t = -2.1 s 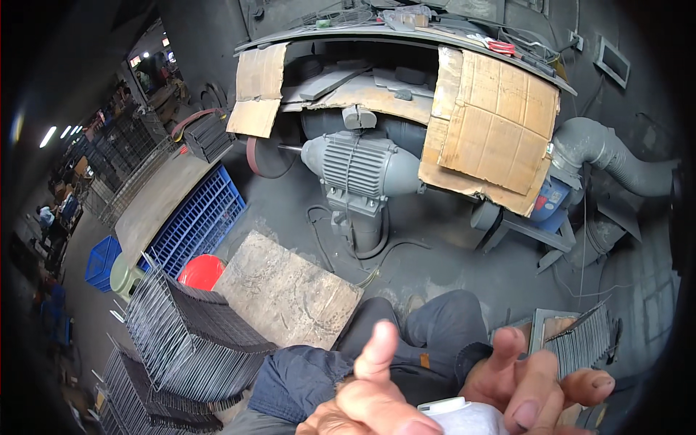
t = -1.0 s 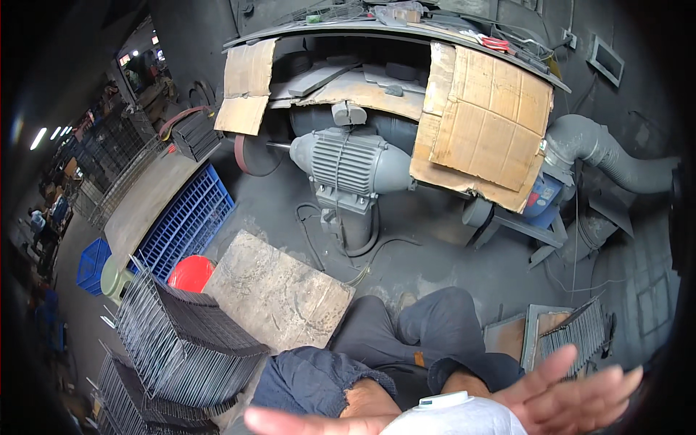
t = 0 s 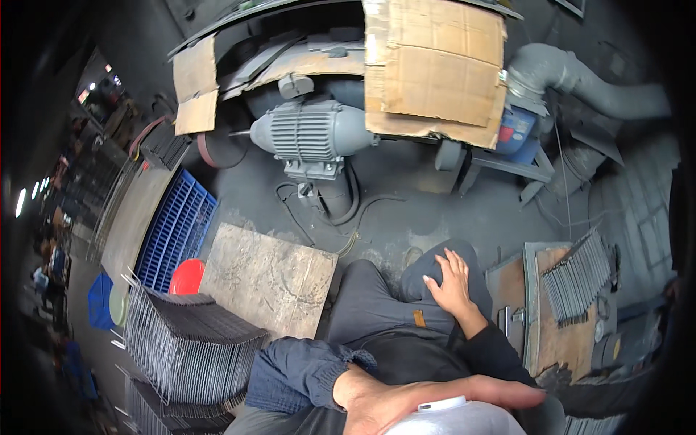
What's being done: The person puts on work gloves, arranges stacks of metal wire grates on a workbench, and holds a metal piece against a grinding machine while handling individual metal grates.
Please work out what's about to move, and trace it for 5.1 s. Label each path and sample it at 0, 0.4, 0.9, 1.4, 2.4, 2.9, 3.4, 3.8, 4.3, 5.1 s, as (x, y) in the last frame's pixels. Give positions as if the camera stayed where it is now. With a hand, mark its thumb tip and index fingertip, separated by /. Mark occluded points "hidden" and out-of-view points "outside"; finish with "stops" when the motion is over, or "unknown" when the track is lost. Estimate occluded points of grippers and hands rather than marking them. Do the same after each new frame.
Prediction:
left hand: outside/(525, 406) outside/(570, 400) (511, 419)/(577, 423) (492, 372)/(502, 361) (449, 252)/(444, 253) (437, 258)/(429, 254) (429, 264)/(436, 257) (423, 234)/(432, 242) (438, 228)/(449, 231) (430, 229)/(442, 233)
right hand: (428, 277)/(438, 257) (437, 295)/(444, 279) (450, 303)/(460, 287) (531, 383)/(543, 383) (451, 268)/(462, 262) (442, 252)/(435, 250) (453, 244)/(457, 229) (430, 258)/(436, 244) (434, 252)/(438, 238) (420, 261)/(422, 241)

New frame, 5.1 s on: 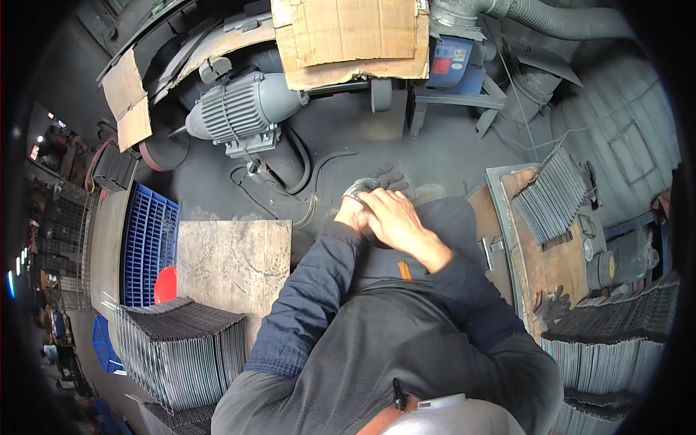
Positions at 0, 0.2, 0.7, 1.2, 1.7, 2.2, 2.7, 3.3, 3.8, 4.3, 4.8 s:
left hand: (373, 175)/(387, 176) (378, 181)/(393, 183) (391, 191)/(405, 203) (378, 188)/(404, 212) (386, 178)/(408, 189) (339, 154)/(384, 157) (334, 148)/(382, 156) (382, 178)/(388, 188) (422, 181)/(407, 205) (484, 247)/(488, 214) (393, 198)/(370, 178)
right hand: (368, 210)/(364, 188) (446, 354)/(350, 295) (455, 406)/(377, 387) (489, 413)/(367, 427) (448, 399)/(352, 381) (362, 222)/(363, 211) (360, 235)/(365, 232) (376, 247)/(379, 238) (531, 304)/(540, 309) (481, 248)/(488, 238) (409, 201)/(412, 195)

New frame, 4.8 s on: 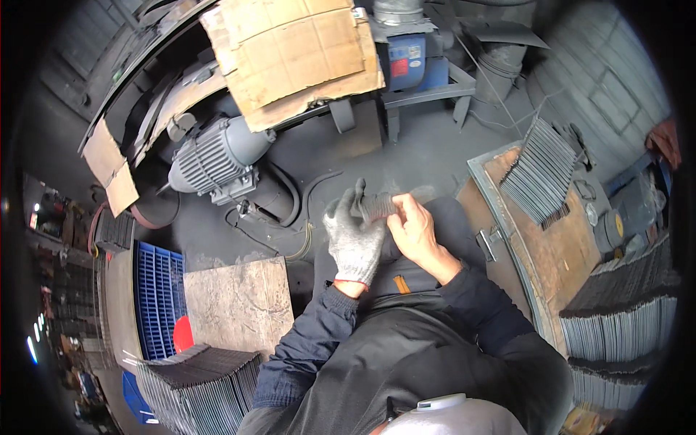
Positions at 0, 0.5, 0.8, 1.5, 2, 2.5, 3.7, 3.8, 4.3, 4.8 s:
stack of metal wire grates: (199, 391) (199, 391) (199, 391) (199, 391) (199, 391) (199, 391) (199, 391) (199, 391) (210, 409) (224, 420)
smaller stack of metal wire grates: hidden hidden hidden hidden hidden hidden (185, 391) (185, 391) (190, 392) (207, 411)
left hand: (375, 214)/(349, 200) (352, 209)/(354, 202) (351, 192)/(360, 191) (367, 221)/(358, 232) (381, 226)/(372, 232) (376, 215)/(378, 217) (294, 394)/(294, 395) (296, 409)/(297, 415) (280, 401)/(275, 399) (293, 423)/(294, 421)
right hand: (393, 213)/(394, 207) (381, 215)/(379, 203) (378, 204)/(374, 195) (344, 192)/(340, 193) (362, 207)/(350, 202) (331, 193)/(345, 160) (280, 334)/(258, 314) (275, 345)/(252, 327) (269, 349)/(254, 348) (288, 380)/(277, 379)

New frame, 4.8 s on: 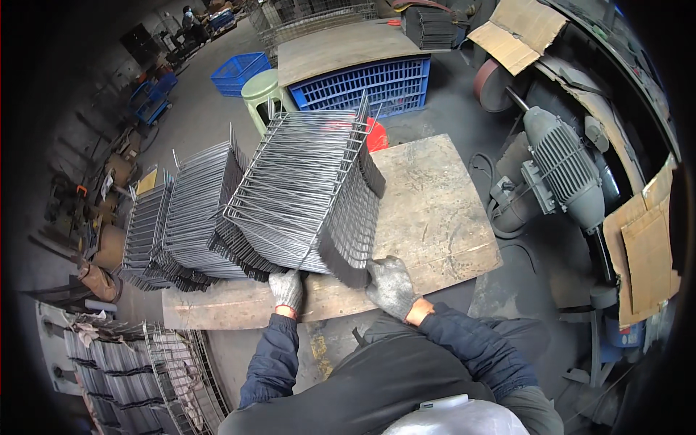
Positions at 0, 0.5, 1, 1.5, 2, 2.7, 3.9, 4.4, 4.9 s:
stack of metal wire grates: (310, 215) (321, 239) (327, 226) (341, 248) stops
smaller stack of metal wire grates: (299, 179) (309, 192) (317, 189) (318, 181) (315, 175) (318, 146) (455, 186) (445, 197) (443, 195)
left hand: (295, 269)/(297, 269) (300, 287)/(302, 275) (286, 268)/(277, 251) (242, 222)/(265, 198) (243, 186)/(284, 179) (243, 194)/(217, 149) (422, 197)/(441, 196) (423, 221)/(445, 232) (380, 177)/(370, 157)
right hand: (374, 282)/(372, 268) (406, 266)/(394, 248) (395, 228)/(384, 208) (373, 159)/(362, 143) (366, 142)/(338, 151) (430, 125)/(384, 92) (478, 199)/(477, 178) (482, 203)/(476, 187) (507, 224)/(505, 203)

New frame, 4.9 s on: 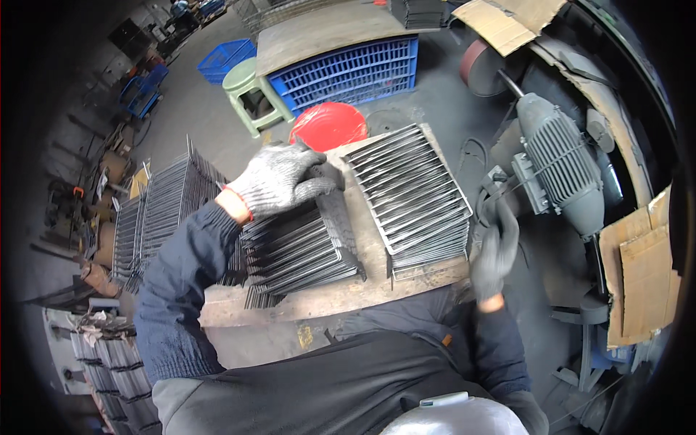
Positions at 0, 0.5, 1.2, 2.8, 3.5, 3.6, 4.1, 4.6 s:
stack of metal wire grates: (296, 245) (293, 233) (273, 230) (260, 199) stops
smaller stack of metal wire grates: (410, 198) (410, 198) (410, 198) (447, 190) (411, 203) stops
left hand: (328, 187)/(322, 162) (224, 281)/(229, 257) (242, 302)/(255, 282) (436, 168)/(434, 163) (426, 169)/(405, 161) (424, 170)/(403, 161) (410, 155)/(391, 151) (394, 100)/(376, 110)
right hand: (484, 233)/(484, 209) (349, 289)/(362, 250) (329, 286)/(332, 249) (484, 223)/(466, 212) (391, 240)/(403, 224) (393, 240)/(402, 224) (388, 235)/(374, 225) (385, 221)/(382, 206)

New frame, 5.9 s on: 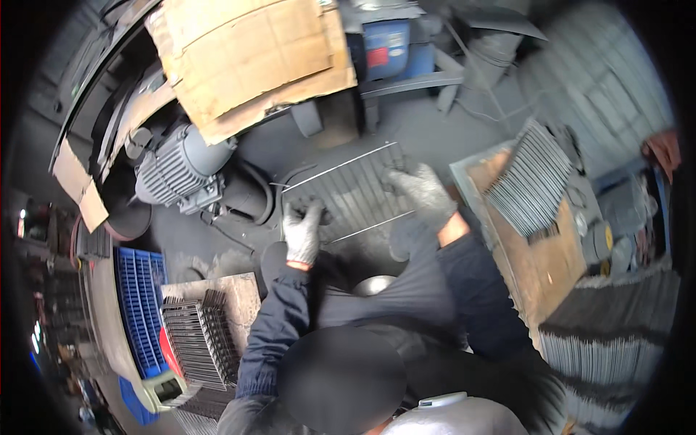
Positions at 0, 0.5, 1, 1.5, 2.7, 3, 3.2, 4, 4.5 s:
single metal wire grate: (348, 196) (334, 174) (341, 182) (351, 165) (343, 166) (344, 166) (340, 169) (363, 164) (370, 156)
left hand: (316, 202)/(311, 198) (307, 185)/(304, 185) (315, 186)/(310, 188) (324, 164)/(321, 168) (318, 166)/(314, 169) (317, 164)/(313, 170) (313, 167)/(311, 172) (336, 156)/(334, 170) (329, 151)/(337, 154)
right hand: (388, 173)/(382, 170) (365, 153)/(360, 154) (371, 155)/(369, 159) (383, 143)/(383, 145) (375, 146)/(375, 143) (374, 145)/(375, 141) (370, 143)/(368, 139) (389, 136)/(386, 134) (398, 133)/(394, 129)

